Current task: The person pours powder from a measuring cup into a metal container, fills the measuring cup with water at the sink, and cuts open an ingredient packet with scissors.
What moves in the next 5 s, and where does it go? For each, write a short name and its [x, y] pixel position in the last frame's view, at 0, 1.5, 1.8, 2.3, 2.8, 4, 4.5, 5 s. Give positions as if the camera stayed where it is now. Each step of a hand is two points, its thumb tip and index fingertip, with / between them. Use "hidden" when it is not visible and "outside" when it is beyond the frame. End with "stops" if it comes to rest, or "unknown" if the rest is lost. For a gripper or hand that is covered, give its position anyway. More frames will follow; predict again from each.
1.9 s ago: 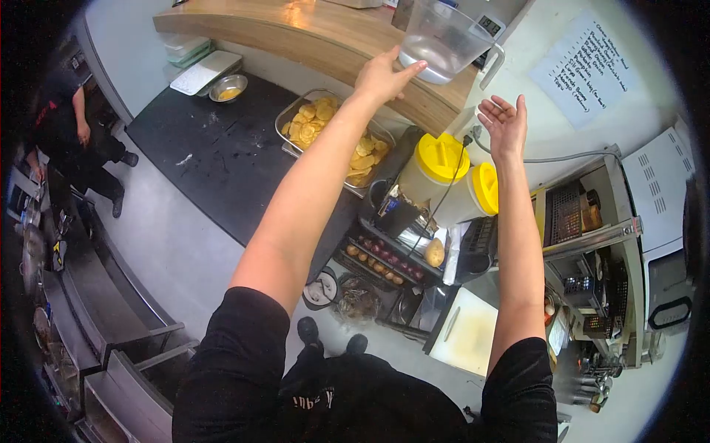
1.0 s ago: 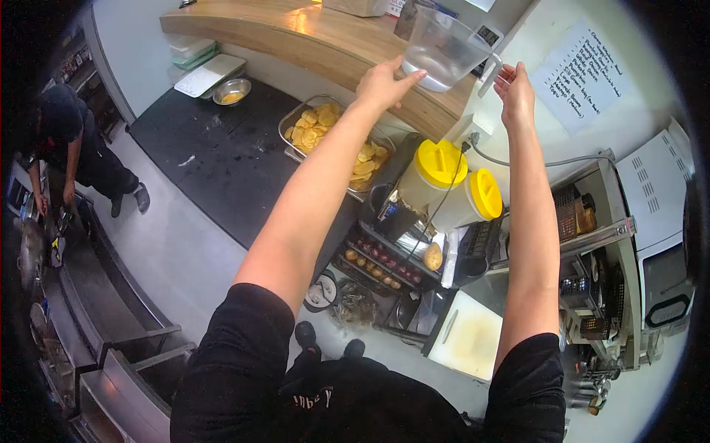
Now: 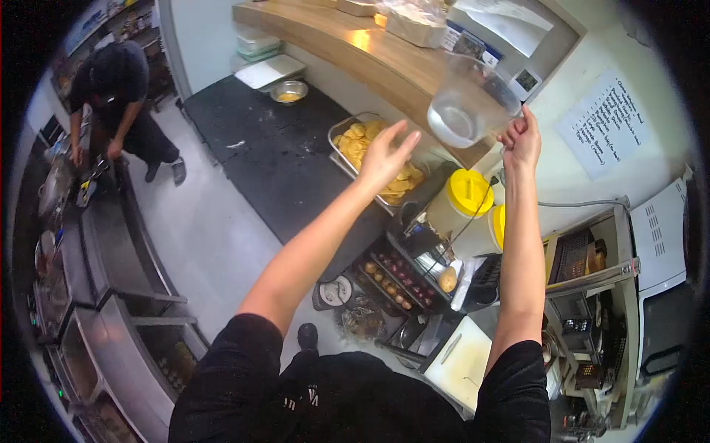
clear plastic measuring cup: [470, 104] [375, 409] [334, 405] [210, 336] [150, 224] [114, 140] [115, 124] [129, 116]
left hand: [417, 139]/[404, 126] [370, 423]/[366, 406] [331, 425]/[312, 401] [216, 356]/[202, 339] [154, 244]/[148, 243] [111, 146]/[110, 151] [113, 132]/[111, 139] [127, 123]/[125, 131]
right hand: [525, 106]/[523, 129] [415, 388]/[406, 395] [366, 383]/[366, 388] [217, 305]/[228, 316] [156, 187]/[163, 201] [128, 101]/[130, 105] [121, 104]/[124, 108] [136, 99]/[140, 106]

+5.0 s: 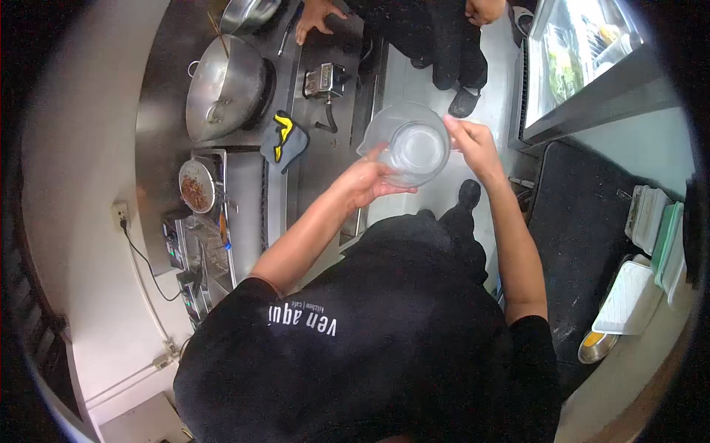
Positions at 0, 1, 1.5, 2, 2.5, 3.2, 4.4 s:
clear plastic measuring cup: [407, 144] [456, 85] [455, 86] [441, 79] [416, 68] [464, 77] [477, 273]
left hand: [393, 169]/[386, 145] [340, 66]/[354, 77] [416, 58]/[439, 81] [418, 97]/[432, 112] [401, 102]/[411, 106] [429, 103]/[437, 106] [418, 282]/[412, 240]
right hand: [446, 121]/[450, 143] [518, 77]/[499, 106] [521, 96]/[495, 123] [520, 74]/[495, 106] [482, 50]/[472, 73] [521, 95]/[515, 98] [529, 295]/[507, 294]

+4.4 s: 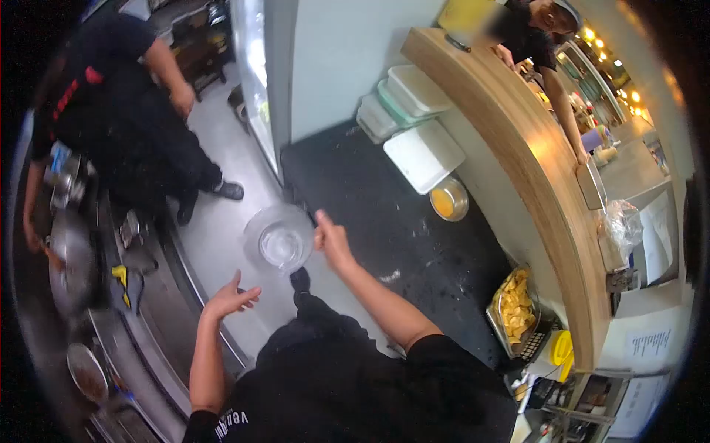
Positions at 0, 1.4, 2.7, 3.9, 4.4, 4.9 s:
clear plastic measuring cup: [280, 239] [433, 306] [427, 294] [433, 334] [414, 360] [414, 382]
left hand: [256, 288]/[238, 278] outside outside [395, 367]/[373, 345] [404, 370]/[384, 355] [412, 411]/[396, 388]
right hand: [321, 214]/[315, 234] [462, 296]/[459, 313] [454, 282]/[452, 299] [453, 334]/[450, 343] [443, 359]/[445, 365] [530, 379]/[535, 342]

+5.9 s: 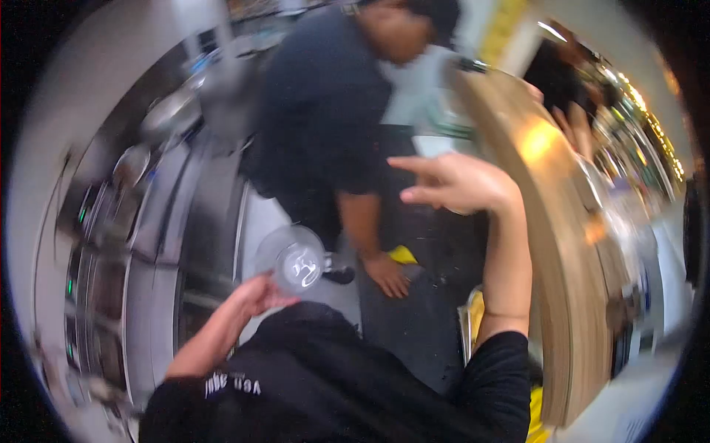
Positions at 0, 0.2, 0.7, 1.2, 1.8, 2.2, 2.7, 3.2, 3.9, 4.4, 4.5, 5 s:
clear plastic measuring cup: [292, 260] [247, 253] [163, 198] [176, 129] [205, 77] [224, 66] [276, 47] [304, 51] [242, 55] [230, 59] [230, 60] [231, 66]
left hand: [275, 285]/[272, 273] [245, 284]/[247, 267] [172, 222]/[184, 223] [107, 189]/[111, 182] [89, 152]/[89, 154] [99, 106]/[95, 101] [160, 39]/[161, 30] outside [217, 77]/[221, 81] [212, 83]/[215, 84] [211, 84]/[215, 86] [229, 88]/[225, 89]
right hand: [408, 200]/[396, 163] [295, 223]/[297, 205] [198, 177]/[202, 187] [211, 105]/[212, 108] [231, 63]/[232, 67] [253, 53]/[253, 60] [304, 39]/[302, 46] [326, 40]/[326, 45] [258, 45]/[258, 50] [237, 55]/[240, 58] [233, 57]/[238, 59] [230, 67]/[235, 69]

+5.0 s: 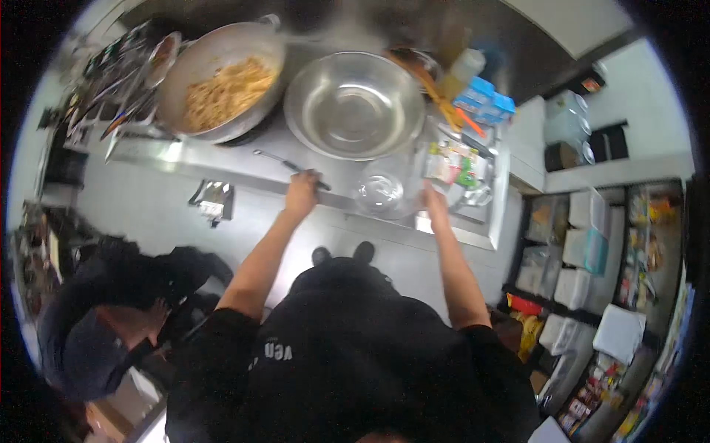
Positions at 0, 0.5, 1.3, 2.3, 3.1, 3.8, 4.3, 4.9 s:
black-handled long utensil: [292, 168] [306, 185] stops
white-handled scissors: [475, 197] [475, 197] [473, 206] [513, 212] [490, 187] [503, 200] [500, 198] [490, 197]
green and red ingredient packet: [460, 166] [460, 166] [468, 164] [489, 183] [482, 190] [482, 173] [474, 165] [472, 165]
flattened green and red packet: hidden [440, 165] [440, 165] [457, 205] [453, 198] stops
left hand: [313, 186]/[317, 175] [331, 198]/[335, 187] [460, 171]/[460, 162] [467, 200]/[469, 195] [470, 203]/[464, 196] [478, 198]/[477, 192] stops
right hand: [427, 183]/[420, 196] [488, 212]/[486, 200] [492, 201]/[481, 189] [510, 214]/[508, 199] [487, 205]/[485, 182] [513, 226]/[513, 191] [513, 223]/[506, 201] [502, 221]/[500, 196]

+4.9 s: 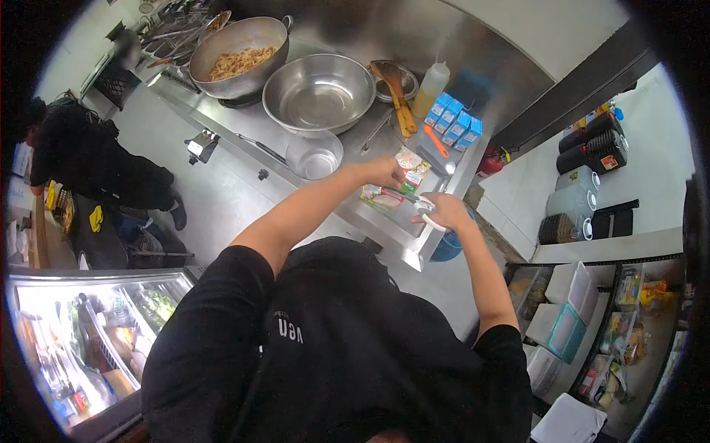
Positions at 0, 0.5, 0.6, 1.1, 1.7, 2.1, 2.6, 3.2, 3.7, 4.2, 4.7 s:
white-handled scissors: [423, 206] [422, 204] [429, 211] [405, 224] [402, 203] [402, 203] [402, 203] hidden hidden hidden hidden
flattened green and red packet: [382, 197] [382, 197] [382, 197] [363, 197] [336, 197] [310, 198] [209, 206] [126, 231] [99, 236] [103, 251] [111, 250]
green packet strip: hidden hidden hidden hidden [369, 157] [214, 102] [175, 201] [113, 236] [88, 239] [94, 260] [99, 260]
left hand: [397, 189]/[400, 184] [389, 184]/[394, 180] [389, 183]/[393, 177] [385, 188]/[391, 180] [357, 174]/[354, 165] [218, 114]/[224, 118] [180, 193]/[184, 193] [113, 231]/[118, 234] [88, 237]/[92, 237] [93, 256]/[98, 256] [99, 256]/[104, 258]
right hand: [416, 221]/[425, 199] [418, 224]/[431, 206] [426, 231]/[440, 211] [401, 229]/[412, 208] [358, 182]/[362, 175] [303, 180]/[315, 182] [197, 198]/[200, 194] [114, 226]/[118, 222] [90, 233]/[94, 229] [94, 248]/[97, 245] [102, 249]/[105, 246]

